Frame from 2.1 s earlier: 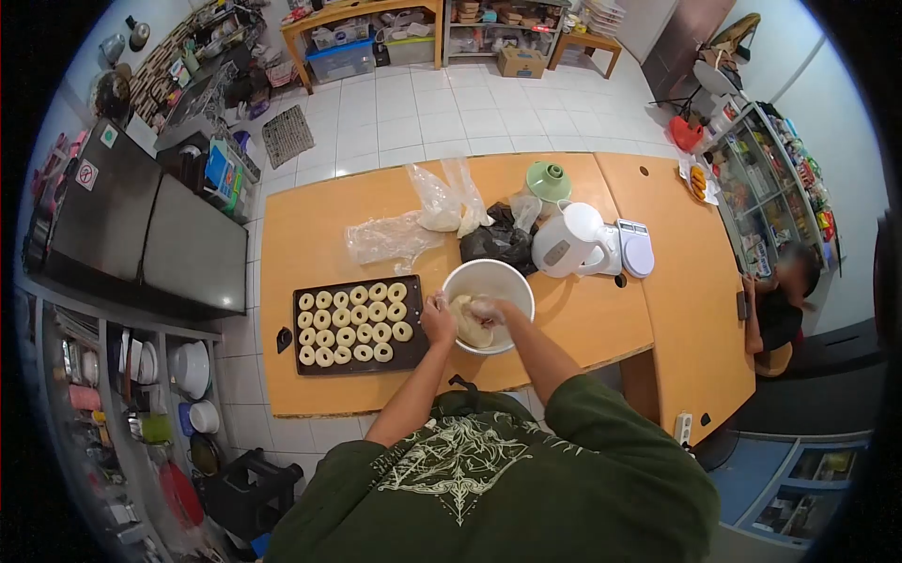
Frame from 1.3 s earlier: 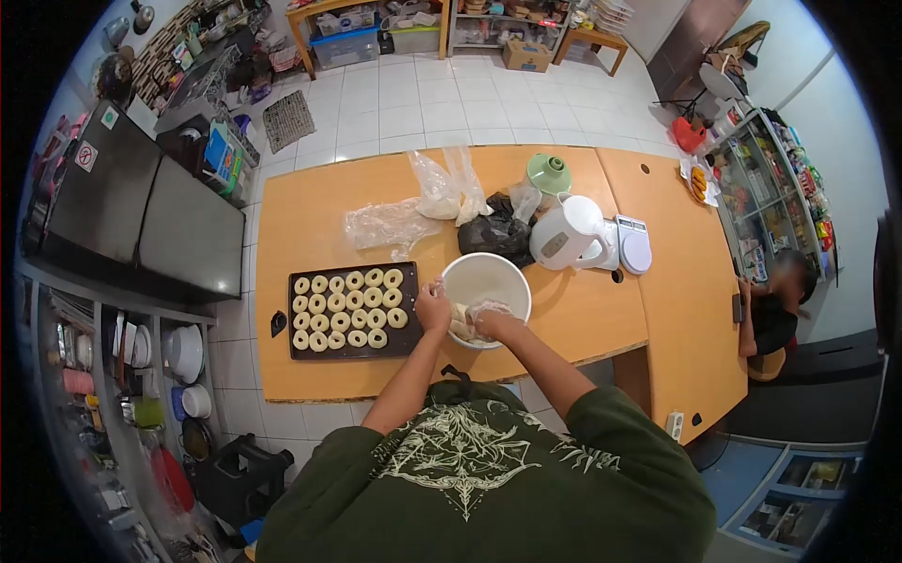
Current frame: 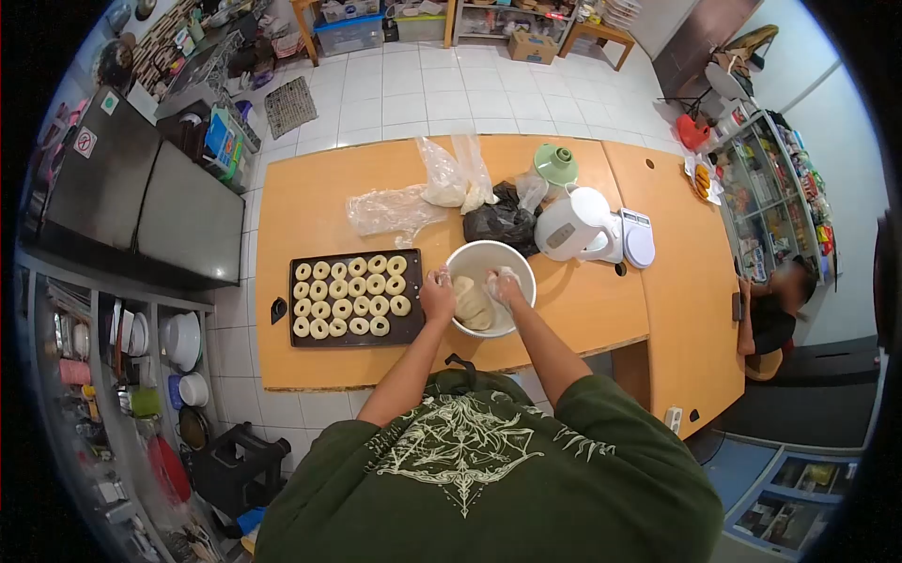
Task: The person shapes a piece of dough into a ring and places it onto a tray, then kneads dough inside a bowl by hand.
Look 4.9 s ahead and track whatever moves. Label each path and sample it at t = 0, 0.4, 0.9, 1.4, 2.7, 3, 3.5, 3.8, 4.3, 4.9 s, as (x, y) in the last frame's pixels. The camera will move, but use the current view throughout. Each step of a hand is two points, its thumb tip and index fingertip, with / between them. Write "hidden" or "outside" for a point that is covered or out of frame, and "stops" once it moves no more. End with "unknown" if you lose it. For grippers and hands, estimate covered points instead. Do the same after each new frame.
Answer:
right hand: (485, 274)/(485, 274) (464, 279)/(466, 278) (472, 326)/(479, 318) (460, 281)/(466, 275) (458, 296)/(469, 291) (466, 275)/(477, 272) (459, 292)/(473, 276) (468, 300)/(475, 293) (455, 305)/(460, 296) (458, 283)/(462, 278)

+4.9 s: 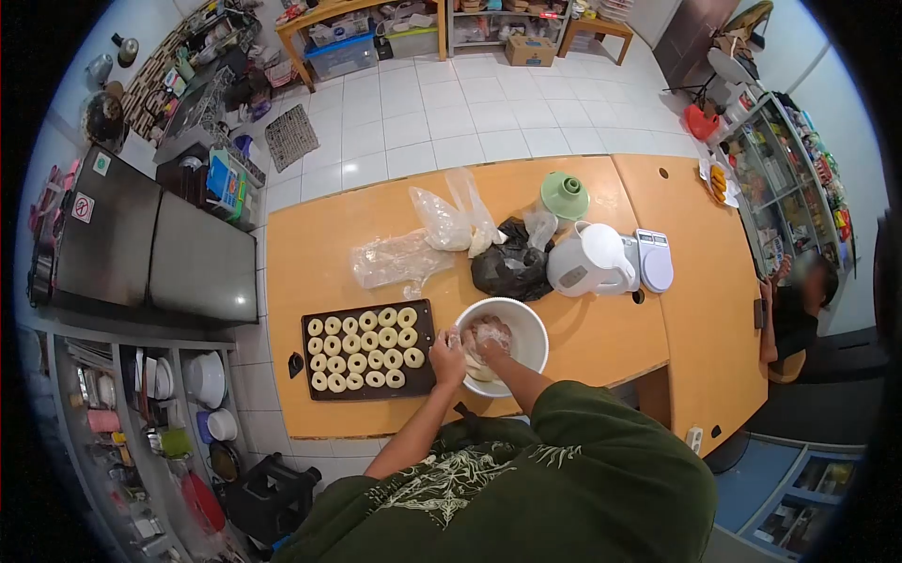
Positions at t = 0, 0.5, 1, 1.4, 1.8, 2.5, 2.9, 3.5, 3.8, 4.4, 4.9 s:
large lump of pale dough: (482, 353) (482, 355) (488, 364) (485, 361) (484, 351) (485, 353) (479, 356) (478, 348) (479, 352) (485, 355) (485, 371)
right hand: (469, 333)/(474, 326) (472, 329)/(476, 326) (474, 358)/(481, 350) (467, 362)/(471, 353) (466, 342)/(470, 337) (497, 341)/(505, 336) (488, 339)/(489, 339) (458, 340)/(465, 329) (464, 333)/(470, 322) (477, 317)/(477, 322) (481, 361)/(483, 361)

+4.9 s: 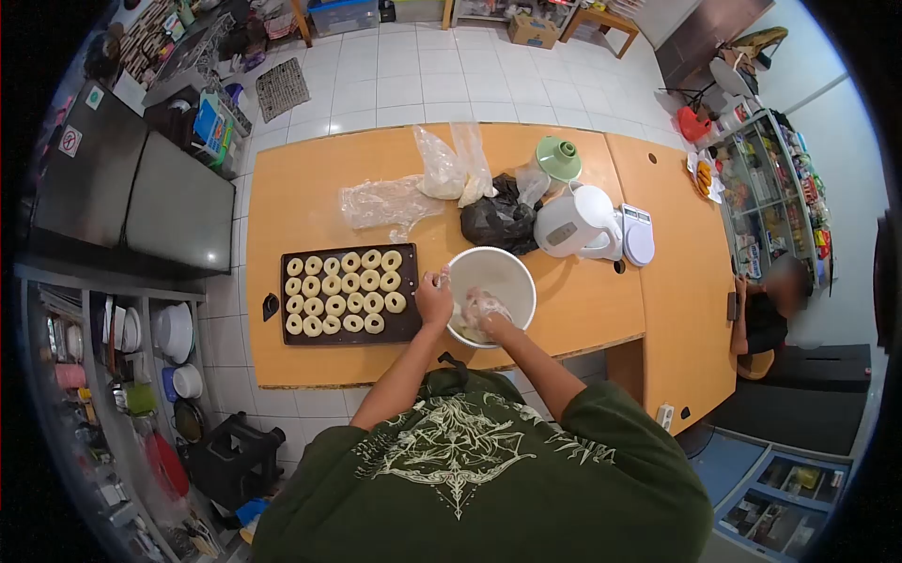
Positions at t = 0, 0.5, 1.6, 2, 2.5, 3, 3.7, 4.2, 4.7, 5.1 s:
large lump of pale dough: (469, 318) (469, 310) (471, 320) (471, 312) (468, 306) (474, 316) (469, 314) (466, 306) (469, 307) (467, 298)
right hand: (467, 307)/(468, 308) (454, 284)/(461, 280) (455, 316)/(466, 302) (455, 299)/(464, 294) (456, 277)/(464, 283) (463, 296)/(467, 293) (453, 316)/(468, 298) (459, 282)/(470, 284) (463, 271)/(469, 270) (472, 298)/(472, 277)

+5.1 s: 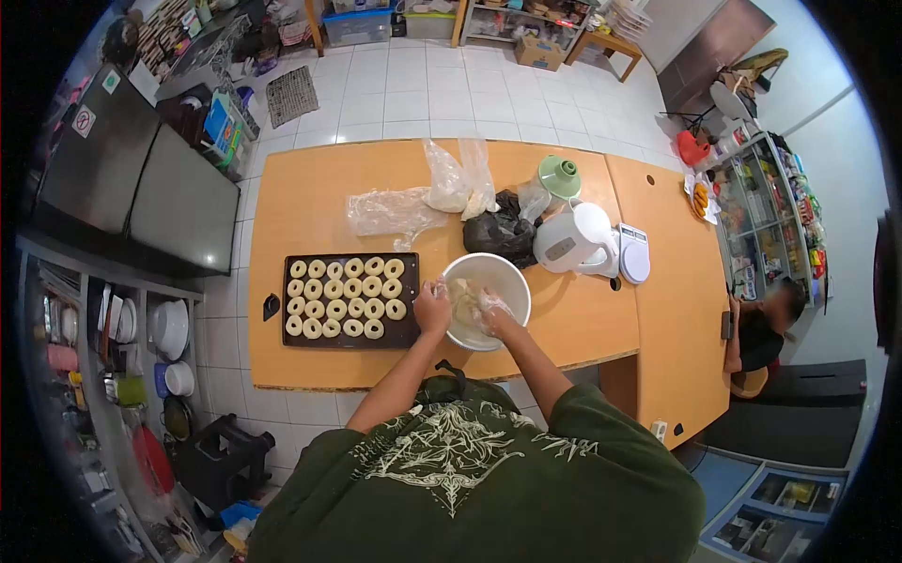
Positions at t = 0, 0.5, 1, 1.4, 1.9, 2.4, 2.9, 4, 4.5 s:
right hand: (472, 307)/(473, 287) (447, 321)/(451, 299) (449, 286)/(453, 285) (455, 284)/(458, 279) (465, 318)/(473, 316) (449, 308)/(456, 303) (449, 287)/(455, 286) (450, 319)/(456, 307) (453, 308)/(464, 298)

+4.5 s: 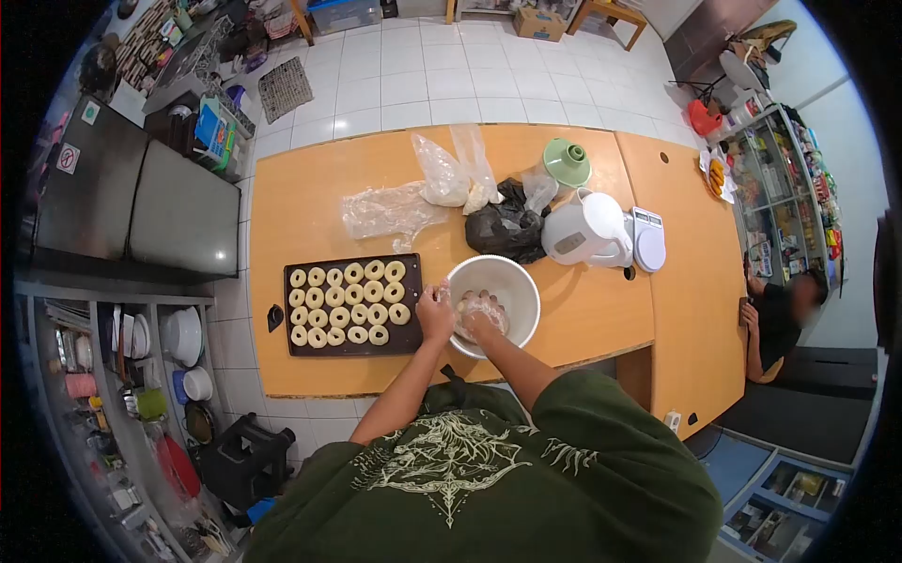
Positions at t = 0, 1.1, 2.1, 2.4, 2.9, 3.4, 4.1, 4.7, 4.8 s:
right hand: (457, 312)/(469, 300) (474, 312)/(490, 297) (463, 278)/(474, 272) (483, 281)/(483, 279) (468, 290)/(473, 288) (474, 336)/(478, 328) (452, 290)/(455, 290) (485, 280)/(488, 280) (476, 279)/(481, 279)

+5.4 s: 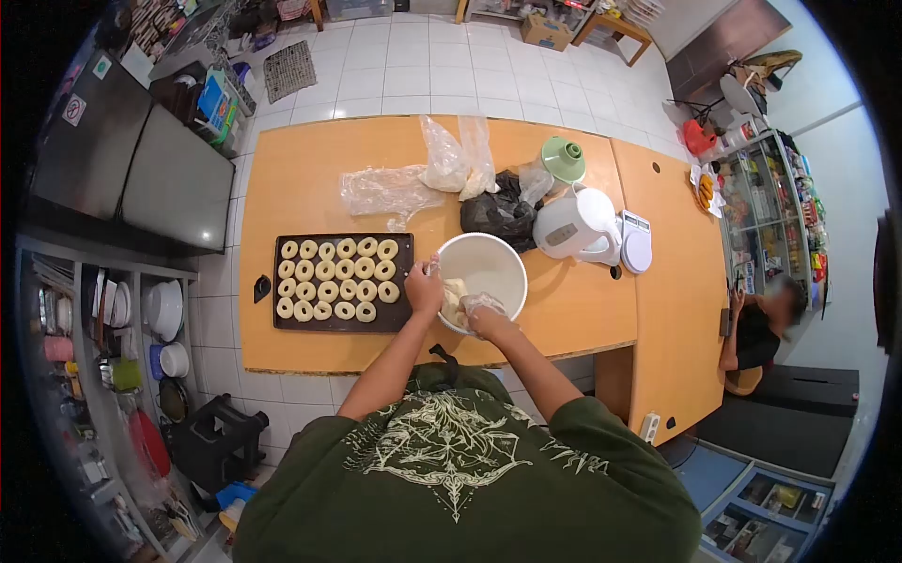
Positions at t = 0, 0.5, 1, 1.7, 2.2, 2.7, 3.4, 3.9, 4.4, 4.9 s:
right hand: (461, 317)/(462, 310) (438, 284)/(450, 283) (448, 278)/(454, 280) (461, 266)/(463, 259) (465, 300)/(464, 300) (456, 321)/(457, 320) (447, 322)/(447, 299) (448, 306)/(439, 285) (464, 272)/(467, 268) (442, 310)/(445, 288)

